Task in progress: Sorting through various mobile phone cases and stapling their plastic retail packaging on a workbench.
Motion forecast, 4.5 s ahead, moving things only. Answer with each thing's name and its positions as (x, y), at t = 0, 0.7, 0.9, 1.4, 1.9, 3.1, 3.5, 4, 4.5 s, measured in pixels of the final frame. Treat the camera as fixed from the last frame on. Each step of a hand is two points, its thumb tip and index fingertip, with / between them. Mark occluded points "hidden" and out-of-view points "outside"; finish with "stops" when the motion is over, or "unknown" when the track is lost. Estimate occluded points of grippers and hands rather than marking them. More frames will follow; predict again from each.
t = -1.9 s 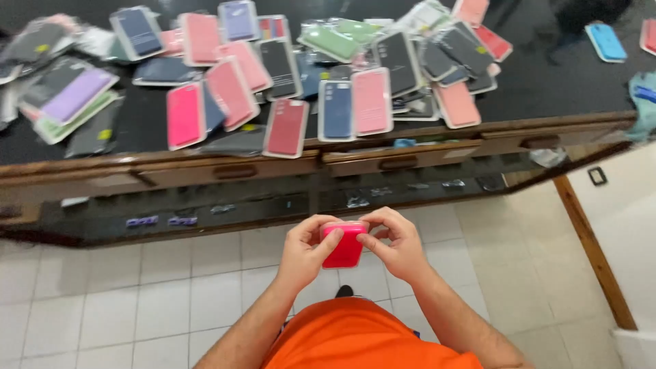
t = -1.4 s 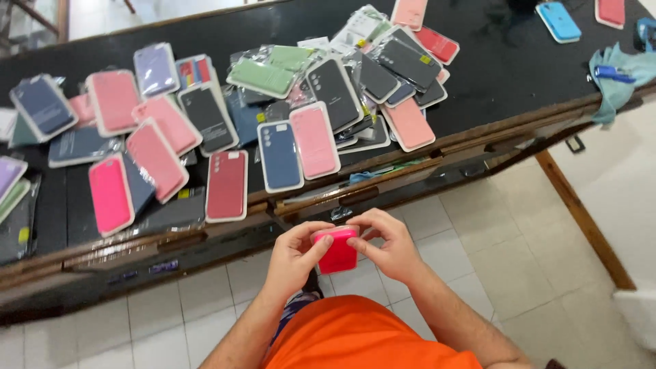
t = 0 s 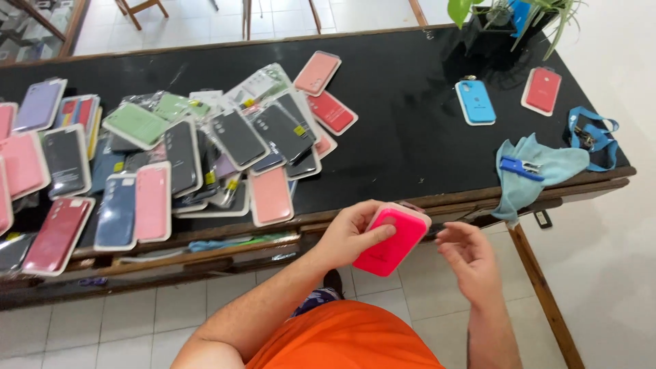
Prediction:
hot pink packaged phone case: (392, 239) (440, 163) (462, 160) (452, 154) (415, 150) (416, 161) stops
small blue stapler: (521, 168) (521, 168) (517, 173) (514, 173) (541, 140) (455, 130) (453, 136) (454, 142) (450, 152)
left hand: (393, 228)/(399, 214) (444, 142)/(438, 138) (466, 137)/(455, 137) (455, 137)/(444, 129) (417, 129)/(411, 124) (417, 127)/(419, 127) (417, 130)/(419, 130) (417, 127)/(420, 128) (421, 126)/(420, 128)
right hand: (443, 245)/(444, 226) (514, 197)/(520, 166) (518, 190)/(519, 172) (515, 194)/(512, 174) (531, 151)/(527, 139) (444, 144)/(434, 137) (443, 151)/(436, 142) (446, 156)/(440, 149) (438, 171)/(439, 157)

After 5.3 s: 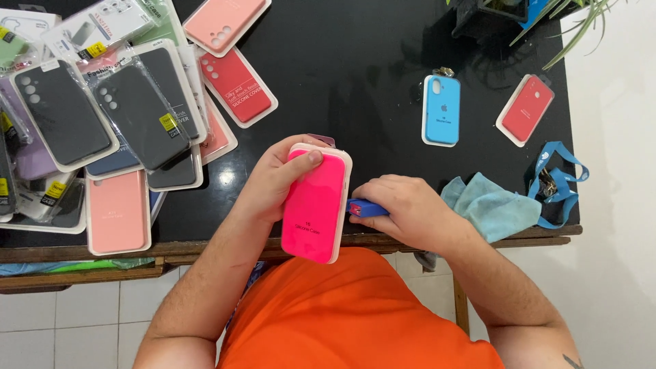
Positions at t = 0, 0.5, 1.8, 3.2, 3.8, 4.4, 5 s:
hot pink packaged phone case: (316, 203) (317, 198) (327, 141) (325, 168) (321, 167) (312, 165) (305, 173)
small blue stapler: (367, 208) (360, 214) (404, 158) (360, 192) (371, 189) (384, 180) (383, 182)
left hand: (320, 157)/(326, 151) (323, 153)/(326, 146) (315, 169)/(303, 141) (320, 165)/(322, 151) (313, 161)/(318, 148) (312, 165)/(309, 147) (309, 167)/(313, 151)
right hand: (354, 219)/(353, 200) (349, 227)/(351, 206) (370, 164)/(384, 157) (344, 200)/(346, 185) (354, 194)/(355, 184) (362, 192)/(358, 188) (369, 193)/(361, 180)

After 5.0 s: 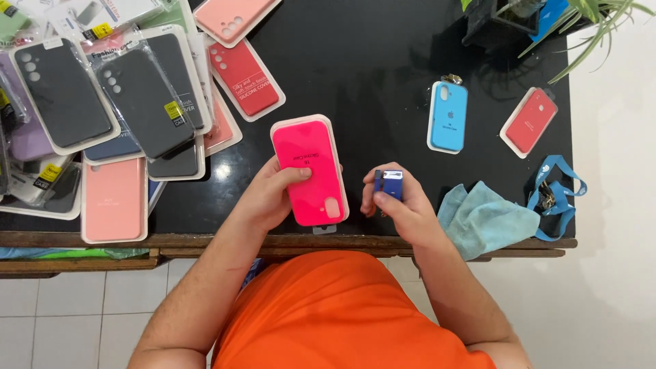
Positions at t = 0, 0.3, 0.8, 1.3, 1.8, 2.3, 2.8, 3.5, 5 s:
hot pink packaged phone case: (311, 171) (315, 175) (331, 185) (335, 197) (342, 218) (344, 228) stops
small blue stapler: (388, 184) (379, 189) (382, 193) (386, 203) (382, 212) (382, 210) (381, 209) (375, 219) (371, 212)
left hand: (315, 165)/(320, 149) (316, 176)/(317, 152) (331, 181)/(328, 156) (340, 192)/(344, 172) (334, 206)/(340, 192) (337, 220)/(343, 207) (344, 216)/(351, 212) (350, 216)/(355, 211) (333, 214)/(337, 218)
right hand: (374, 195)/(366, 182) (353, 196)/(356, 187) (349, 202)/(354, 194) (354, 210)/(358, 201) (353, 232)/(355, 218) (356, 227)/(353, 224) (365, 221)/(366, 214) (383, 228)/(372, 211) (356, 226)/(353, 218)

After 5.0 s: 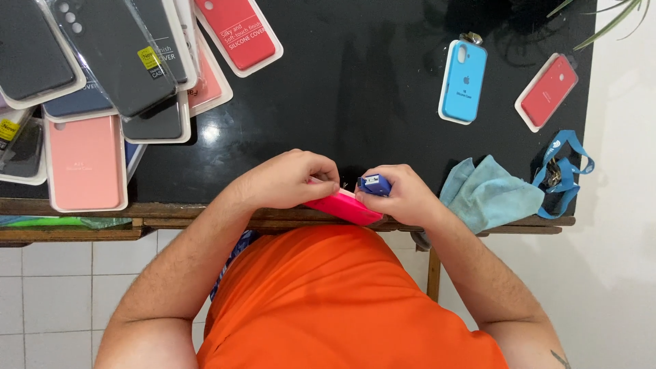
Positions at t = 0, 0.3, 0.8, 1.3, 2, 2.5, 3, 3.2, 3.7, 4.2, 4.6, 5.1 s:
small blue stapler: (374, 186) (377, 184) (376, 185) (377, 185) (371, 184) (375, 187) (369, 187) (371, 185) (361, 187) stops
left hand: (334, 187)/(338, 191) (335, 179)/(336, 184) (336, 195)/(339, 186) (345, 195)/(348, 186) (342, 192)/(348, 183) (342, 200)/(346, 188) (341, 198)/(345, 185) (341, 198)/(345, 185) (335, 200)/(337, 186) stops
right hand: (358, 200)/(355, 191) (354, 203)/(356, 191) (357, 203)/(358, 188) (354, 202)/(356, 190) (385, 186)/(360, 177) (389, 189)/(365, 185) (380, 187)/(363, 182) (378, 184)/(364, 176) (372, 187)/(359, 175) (372, 199)/(367, 174) (377, 197)/(371, 172) (375, 192)/(373, 170)

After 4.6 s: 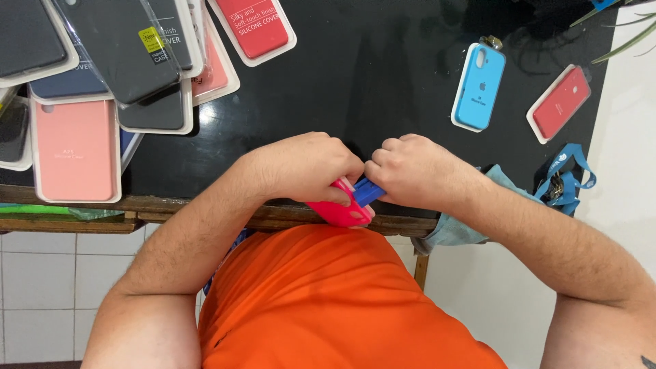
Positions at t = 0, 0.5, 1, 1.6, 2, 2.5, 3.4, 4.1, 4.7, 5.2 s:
hot pink packaged phone case: (341, 204) (341, 204) (340, 204) (330, 197) (339, 164) (329, 196) (324, 196) (326, 186) (326, 201) (321, 197)
small blue stapler: (368, 192) (367, 192) (373, 189) (383, 179) (400, 177) (394, 178) (383, 180) (415, 172) (394, 176) (385, 183)
left hand: (348, 205)/(347, 187) (346, 206)/(344, 187) (341, 207)/(338, 187) (325, 199)/(323, 179) (336, 156)/(332, 130) (351, 170)/(360, 145) (345, 175)/(356, 150) (336, 182)/(342, 155) (341, 193)/(358, 163) (346, 190)/(355, 161)
right hand: (383, 199)/(379, 173) (381, 194)/(380, 172) (388, 197)/(382, 175) (360, 198)/(366, 184) (363, 190)/(376, 182) (381, 184)/(373, 166) (364, 188)/(368, 165) (388, 179)/(386, 170) (378, 179)/(378, 162) (372, 190)/(369, 168)

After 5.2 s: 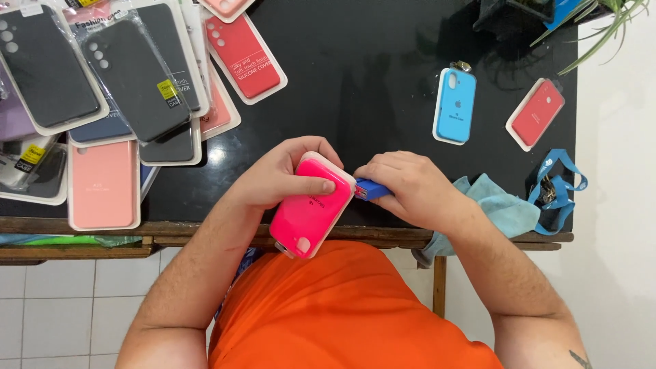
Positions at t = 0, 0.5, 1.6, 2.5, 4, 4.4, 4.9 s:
hot pink packaged phone case: (313, 205) (314, 212) (311, 209) (311, 208) (325, 178) (311, 133) (302, 169)
small blue stapler: (372, 191) (372, 197) (370, 195) (369, 192) (413, 166) (397, 173) (384, 174)
left hand: (333, 197)/(342, 172) (338, 201)/(344, 179) (336, 200)/(343, 176) (335, 199)/(340, 175) (316, 181)/(325, 147) (286, 122)/(266, 97) (321, 134)/(309, 120)
right hand: (360, 198)/(357, 179) (360, 209)/(361, 185) (358, 204)/(362, 184) (356, 201)/(361, 180) (364, 181)/(389, 177) (355, 181)/(372, 181) (370, 182)/(359, 153)

